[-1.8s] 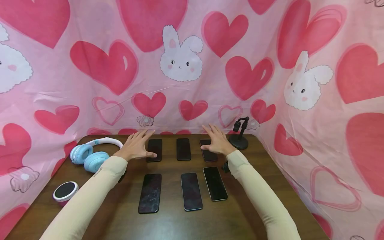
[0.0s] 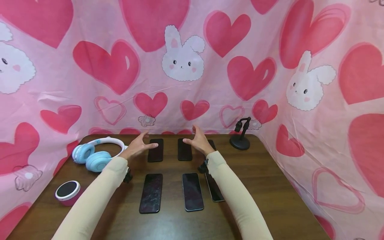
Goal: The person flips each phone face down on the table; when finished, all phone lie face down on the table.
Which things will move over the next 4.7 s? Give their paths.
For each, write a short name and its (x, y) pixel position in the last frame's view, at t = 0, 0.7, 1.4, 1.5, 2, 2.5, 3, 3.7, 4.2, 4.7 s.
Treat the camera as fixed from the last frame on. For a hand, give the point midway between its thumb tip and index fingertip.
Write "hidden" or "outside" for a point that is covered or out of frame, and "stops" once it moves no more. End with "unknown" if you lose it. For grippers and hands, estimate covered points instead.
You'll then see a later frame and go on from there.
left hand: (151, 138) (150, 141) (149, 145) (149, 145) (150, 145) (149, 142) (148, 139) (156, 145) stops
right hand: (188, 133) (171, 137) (161, 147) (160, 147) (157, 148) (157, 147) (155, 147) (157, 146) stops

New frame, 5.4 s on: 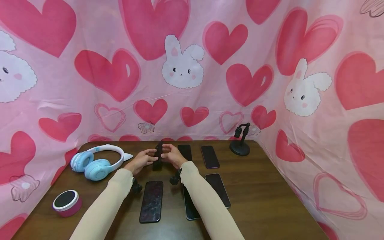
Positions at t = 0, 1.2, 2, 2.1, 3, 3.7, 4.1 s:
left hand: (156, 155) (152, 153) (150, 155) (150, 156) (150, 155) (164, 143) (176, 144)
right hand: (160, 152) (162, 156) (160, 158) (160, 158) (160, 158) (171, 143) (184, 142)

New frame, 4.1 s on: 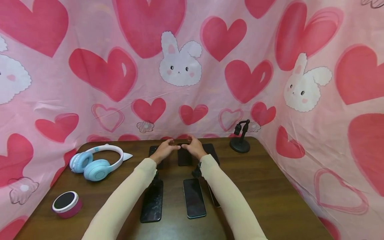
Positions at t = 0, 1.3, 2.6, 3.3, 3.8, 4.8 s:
left hand: (176, 143) (179, 152) (178, 153) (178, 149) (179, 146) (182, 149)
right hand: (184, 140) (187, 151) (187, 151) (186, 152) (185, 152) (184, 149)

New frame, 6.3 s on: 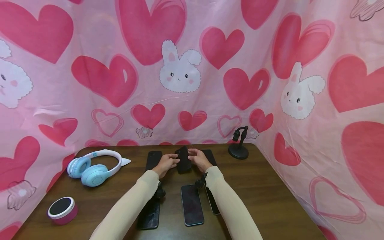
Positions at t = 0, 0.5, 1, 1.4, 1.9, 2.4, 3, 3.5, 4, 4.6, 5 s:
left hand: (178, 159) (177, 158) (177, 158) (177, 158) (177, 159) (179, 155) (202, 157) (205, 163) (204, 163) (204, 161) (204, 160)
right hand: (187, 154) (188, 157) (187, 158) (187, 158) (186, 159) (190, 155) (208, 150) (212, 155) stops

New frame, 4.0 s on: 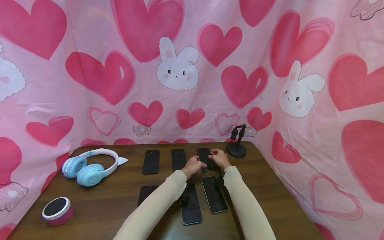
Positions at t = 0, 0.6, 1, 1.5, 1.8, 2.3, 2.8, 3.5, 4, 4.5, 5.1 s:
left hand: (202, 162) (203, 160) (202, 158) (200, 154) (202, 153) (203, 155) (205, 156) (205, 161) (205, 163) (205, 163) (203, 159)

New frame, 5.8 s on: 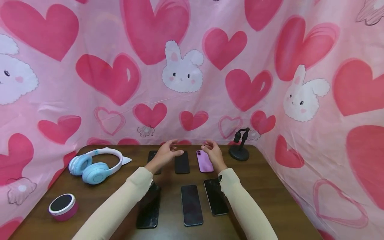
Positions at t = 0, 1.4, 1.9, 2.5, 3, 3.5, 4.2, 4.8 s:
left hand: (180, 146) (140, 199) (142, 202) (143, 201) (141, 198) (142, 194) (149, 198) (149, 200)
right hand: (204, 144) (156, 201) (153, 205) (152, 207) (150, 207) stops

